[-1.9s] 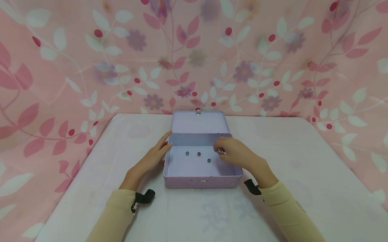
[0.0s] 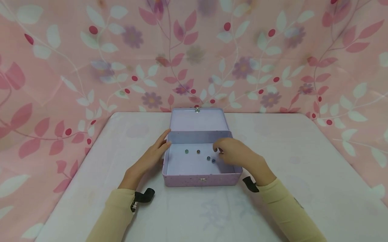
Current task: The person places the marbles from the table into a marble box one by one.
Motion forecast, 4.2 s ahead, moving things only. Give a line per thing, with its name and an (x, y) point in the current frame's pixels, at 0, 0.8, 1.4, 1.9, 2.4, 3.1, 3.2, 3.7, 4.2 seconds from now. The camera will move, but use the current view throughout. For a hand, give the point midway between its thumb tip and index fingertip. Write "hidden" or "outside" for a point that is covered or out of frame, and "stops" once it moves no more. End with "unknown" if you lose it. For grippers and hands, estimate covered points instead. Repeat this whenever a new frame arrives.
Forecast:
dark blue glass marble: (251, 157) (251, 157) (251, 157) (251, 157) hidden hidden hidden hidden (241, 140)
right hand: (216, 154) (227, 143) (240, 143) (247, 154) (246, 155) (247, 152) (247, 152) (246, 148) (238, 142)

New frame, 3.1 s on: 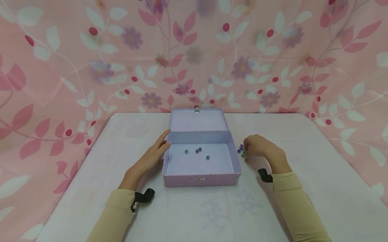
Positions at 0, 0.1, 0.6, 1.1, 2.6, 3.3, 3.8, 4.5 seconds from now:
dark blue glass marble: hidden hidden hidden (240, 140) (219, 149) (217, 157) (196, 154) (196, 154)
right hand: (247, 152) (247, 152) (245, 148) (238, 142) (218, 153) (217, 156) (216, 152) (218, 146)

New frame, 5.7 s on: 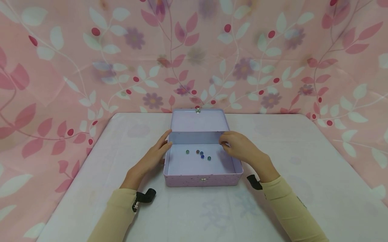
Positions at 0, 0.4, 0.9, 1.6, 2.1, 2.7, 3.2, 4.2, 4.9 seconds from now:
teal glass marble: hidden hidden hidden (246, 153) (246, 153) (245, 152) (245, 148) (246, 135) (232, 137)
right hand: (220, 146) (220, 146) (230, 138) (242, 140) (246, 151) (246, 152) (247, 150) (244, 137) (230, 140)

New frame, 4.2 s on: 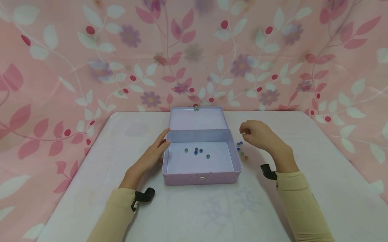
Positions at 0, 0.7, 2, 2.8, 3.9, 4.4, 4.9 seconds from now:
teal glass marble: (244, 132) (230, 135) (213, 154) (214, 155) (211, 152) stops
right hand: (243, 135) (228, 138) (213, 156) (214, 157) (220, 145) (226, 140) (230, 138)

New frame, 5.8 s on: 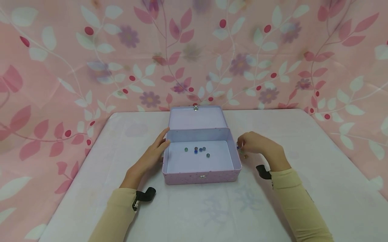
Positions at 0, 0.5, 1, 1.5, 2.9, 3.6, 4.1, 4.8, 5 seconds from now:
green glass marble: (242, 152) (241, 151) (240, 150) (240, 143) (231, 136) (219, 145) (214, 150) (214, 152) (214, 153)
right hand: (241, 149) (242, 154) (242, 154) (242, 147) (228, 139) (217, 149) (214, 153) stops

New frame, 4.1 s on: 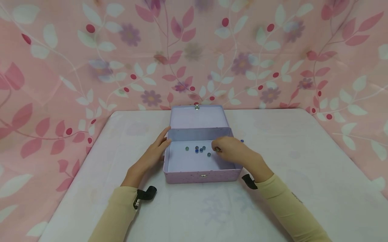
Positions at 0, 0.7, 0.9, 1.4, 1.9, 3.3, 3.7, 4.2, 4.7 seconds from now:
right hand: (215, 153) (215, 155) (215, 155) (216, 149) (221, 142) (241, 140) (238, 144) (241, 148) (241, 149)

